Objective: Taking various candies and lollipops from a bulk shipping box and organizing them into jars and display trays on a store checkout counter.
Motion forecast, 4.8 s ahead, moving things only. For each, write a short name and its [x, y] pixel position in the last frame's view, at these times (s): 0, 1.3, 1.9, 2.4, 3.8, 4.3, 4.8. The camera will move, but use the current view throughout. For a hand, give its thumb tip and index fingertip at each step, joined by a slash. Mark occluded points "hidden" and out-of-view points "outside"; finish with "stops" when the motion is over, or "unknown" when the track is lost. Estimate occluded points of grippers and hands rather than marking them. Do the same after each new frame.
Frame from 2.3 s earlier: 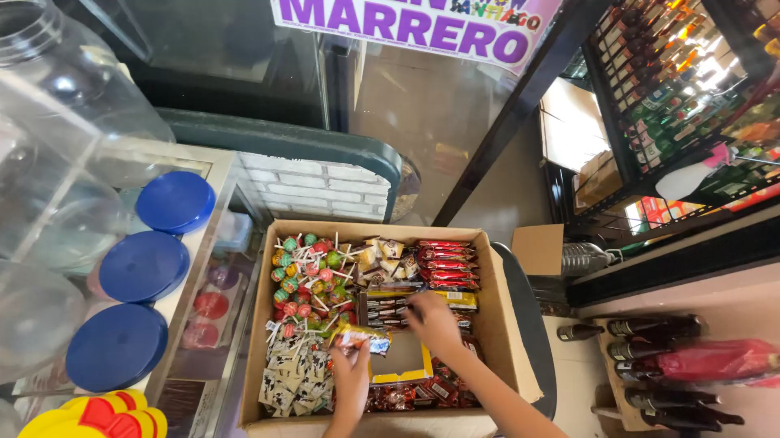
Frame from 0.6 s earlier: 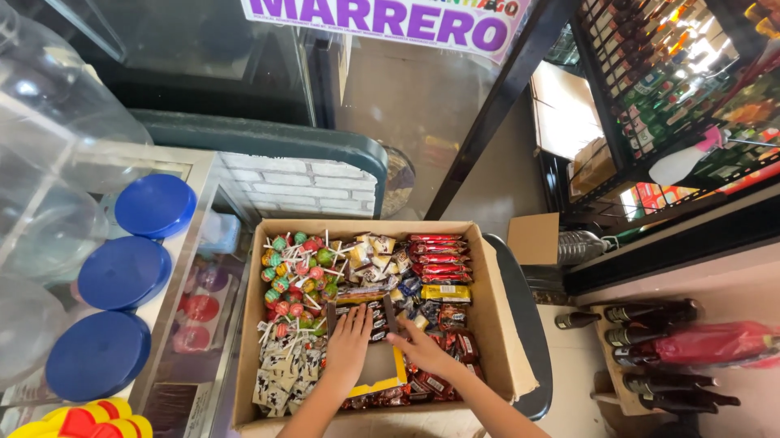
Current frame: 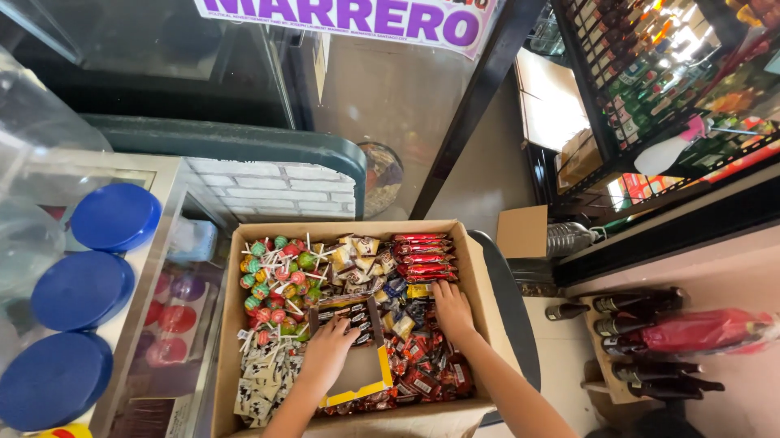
yellow and brown Cloud 9 bar: [422, 291] [386, 334] [340, 351] [340, 351] [350, 343] stops
left hand: [341, 343]/[352, 331] [334, 360]/[320, 331] [327, 360]/[322, 333] [331, 368]/[322, 332] [337, 328]/[349, 303] [328, 336]/[349, 301] [337, 347]/[341, 320]
right hand: [441, 304]/[435, 284] [398, 333]/[391, 326] [353, 348]/[345, 334] [359, 357]/[352, 345] [367, 349]/[364, 323] [367, 345]/[360, 321] [363, 349]/[355, 315]

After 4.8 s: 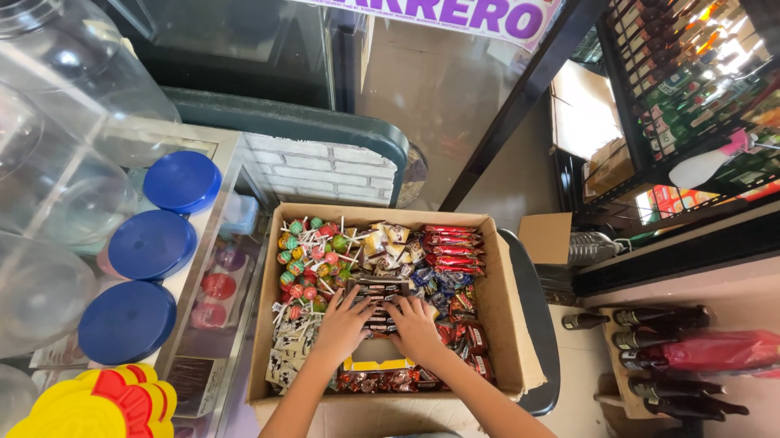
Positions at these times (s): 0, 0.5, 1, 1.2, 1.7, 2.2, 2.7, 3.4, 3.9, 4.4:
yellow and brown Cloud 9 display tray: [379, 326] [380, 325] [379, 328] [380, 332] outside outside outside outside hidden hidden
yellow and brown Cloud 9 bar: hidden hidden [378, 332] [380, 333] [390, 424] outside outside outside hidden hidden
yellow and brown Cloud 9 bar: [379, 332] [379, 332] [378, 340] [380, 340] [391, 429] outside outside outside outside hidden
left hand: [366, 333]/[371, 308] [365, 327]/[368, 304] [349, 326]/[341, 313] [351, 329]/[344, 314] [352, 430]/[338, 400] outside outside outside unknown
right hand: [392, 337]/[386, 303] [389, 333]/[393, 304] [411, 324]/[412, 313] [412, 332]/[411, 318] [441, 429]/[436, 400] outside outside outside outside unknown

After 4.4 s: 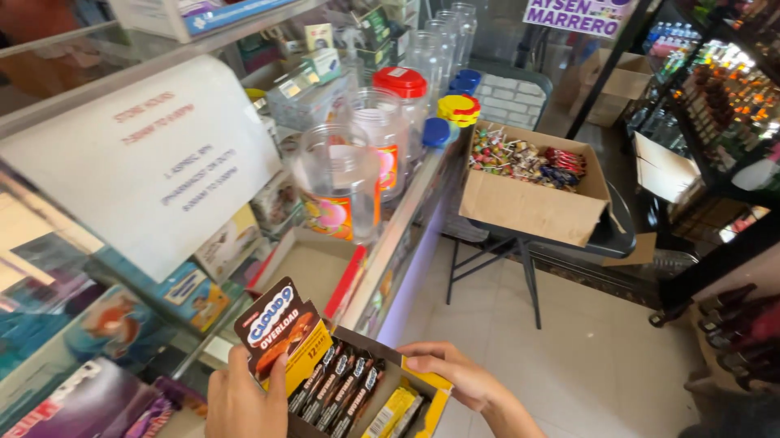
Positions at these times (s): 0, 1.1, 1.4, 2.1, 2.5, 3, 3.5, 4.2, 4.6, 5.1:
yellow and brown Cloud 9 display tray: [353, 392] [272, 364] [259, 344] [241, 340] stops
red cardboard display tray: [311, 270] [311, 270] [311, 270] [311, 270] [311, 270] [311, 270] [311, 270] [311, 270] [311, 270] [397, 279]
yellow and brown Cloud 9 bar: [392, 414] [321, 366] [307, 352] [291, 342] [279, 334] [275, 349] [273, 342] [263, 346] [254, 346] hidden
left hand: [283, 359]/[259, 351] [300, 362]/[295, 363] [285, 353]/[281, 351] [279, 347]/[271, 340] [274, 348]/[269, 338] [261, 355]/[260, 350] [264, 364]/[257, 344] [262, 363]/[245, 345] [332, 348]/[310, 330] [415, 363]/[417, 351]
right hand: [411, 362]/[395, 357] [372, 314]/[355, 327] [304, 329]/[306, 323] [297, 334]/[291, 334] [289, 345]/[278, 337] [283, 343]/[279, 344] [283, 340]/[272, 335] [281, 349]/[261, 337] [359, 292]/[324, 271] [444, 310]/[433, 296]

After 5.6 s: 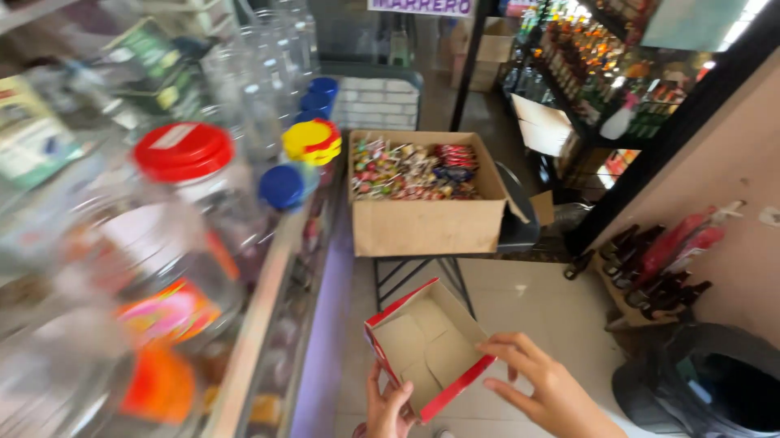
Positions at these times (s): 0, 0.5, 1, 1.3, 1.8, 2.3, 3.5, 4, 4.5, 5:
red cardboard display tray: [429, 348] [460, 244] [432, 165] [421, 180] [422, 159] [422, 159] [422, 159] [419, 170] [420, 178] [418, 188]
red wrapped candy bar: hidden hidden [456, 189] [456, 189] [456, 189] [448, 190] [458, 189] [406, 194] [410, 195] [413, 201]
red wrapped candy bar: hidden hidden [451, 174] [451, 174] [451, 174] [451, 174] [413, 165] [385, 179] [391, 184] [411, 180]
left hand: [407, 383]/[379, 357] [428, 281]/[413, 266] [408, 198]/[398, 185] [403, 212]/[391, 203] [415, 172]/[406, 155] [438, 170]/[440, 163] [415, 176]/[411, 179] [393, 185]/[385, 186] [397, 186]/[389, 186] [409, 180]/[407, 175]
right hand: [483, 390]/[471, 353] [506, 261]/[489, 261] [457, 186]/[455, 188] [442, 199]/[441, 205] [456, 185]/[457, 183] [456, 180]/[453, 172] [466, 174]/[465, 174] [418, 185]/[414, 179] [416, 185]/[420, 173] [419, 194]/[417, 188]

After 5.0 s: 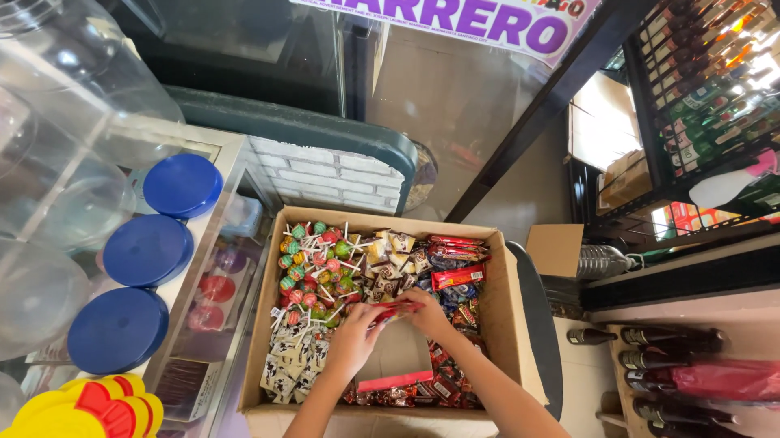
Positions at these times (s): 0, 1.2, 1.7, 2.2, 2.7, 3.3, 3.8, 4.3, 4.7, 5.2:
red wrapped candy bar: [457, 277] [457, 277] [457, 277] [452, 271] [486, 291] [486, 304] [387, 327] [386, 317] stops
red wrapped candy bar: [456, 252] [456, 252] [456, 252] [456, 252] [464, 248] [452, 244] [351, 274] [363, 303] [397, 328] [398, 327]
left hand: [382, 324]/[380, 308] [377, 329]/[382, 311] [377, 331]/[378, 321] [414, 322]/[418, 303] [454, 253]/[459, 243] [446, 258]/[441, 245] [354, 294]/[340, 283] [364, 321]/[351, 312] [389, 339]/[382, 326] [381, 335]/[386, 321]
right hand: [401, 313]/[399, 300] [414, 317]/[417, 309] [412, 317]/[413, 311] [468, 283]/[464, 260] [492, 304]/[485, 294] [488, 312]/[482, 305] [407, 334]/[398, 323] [391, 334]/[386, 322] [434, 321]/[424, 300] [417, 332]/[416, 323]

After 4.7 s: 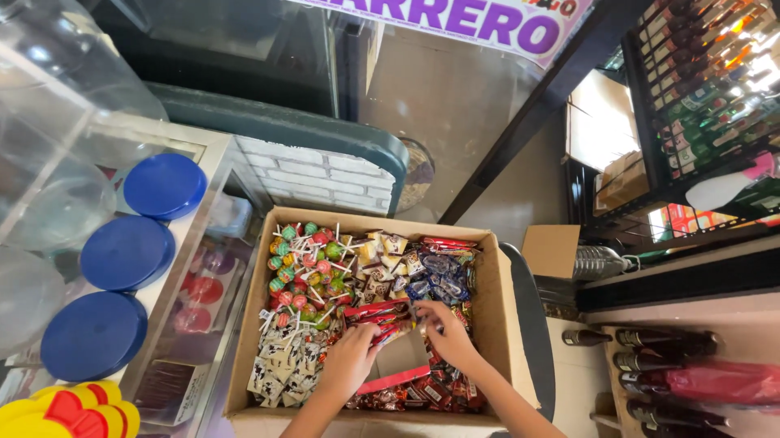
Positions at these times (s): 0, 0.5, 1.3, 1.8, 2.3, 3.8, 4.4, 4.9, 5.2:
red wrapped candy bar: [448, 248] [448, 248] [448, 245] [463, 256] [480, 314] [386, 328] [398, 337] stops
red wrapped candy bar: [448, 242] [448, 242] [448, 242] [452, 239] [457, 245] [391, 335] [398, 345] stops
left hand: [381, 346]/[374, 332] [373, 340]/[379, 326] [414, 294]/[415, 282] [435, 251]/[442, 242] [445, 243]/[449, 238] [382, 349]/[377, 334] [380, 349]/[387, 336] stops
right hand: [427, 327]/[418, 306] [410, 337]/[409, 329] [459, 259]/[458, 240] [475, 259]/[477, 255] [493, 313]/[485, 313] [402, 338]/[397, 329] [414, 346]/[412, 338] [414, 338]/[418, 322] [421, 342]/[419, 336]

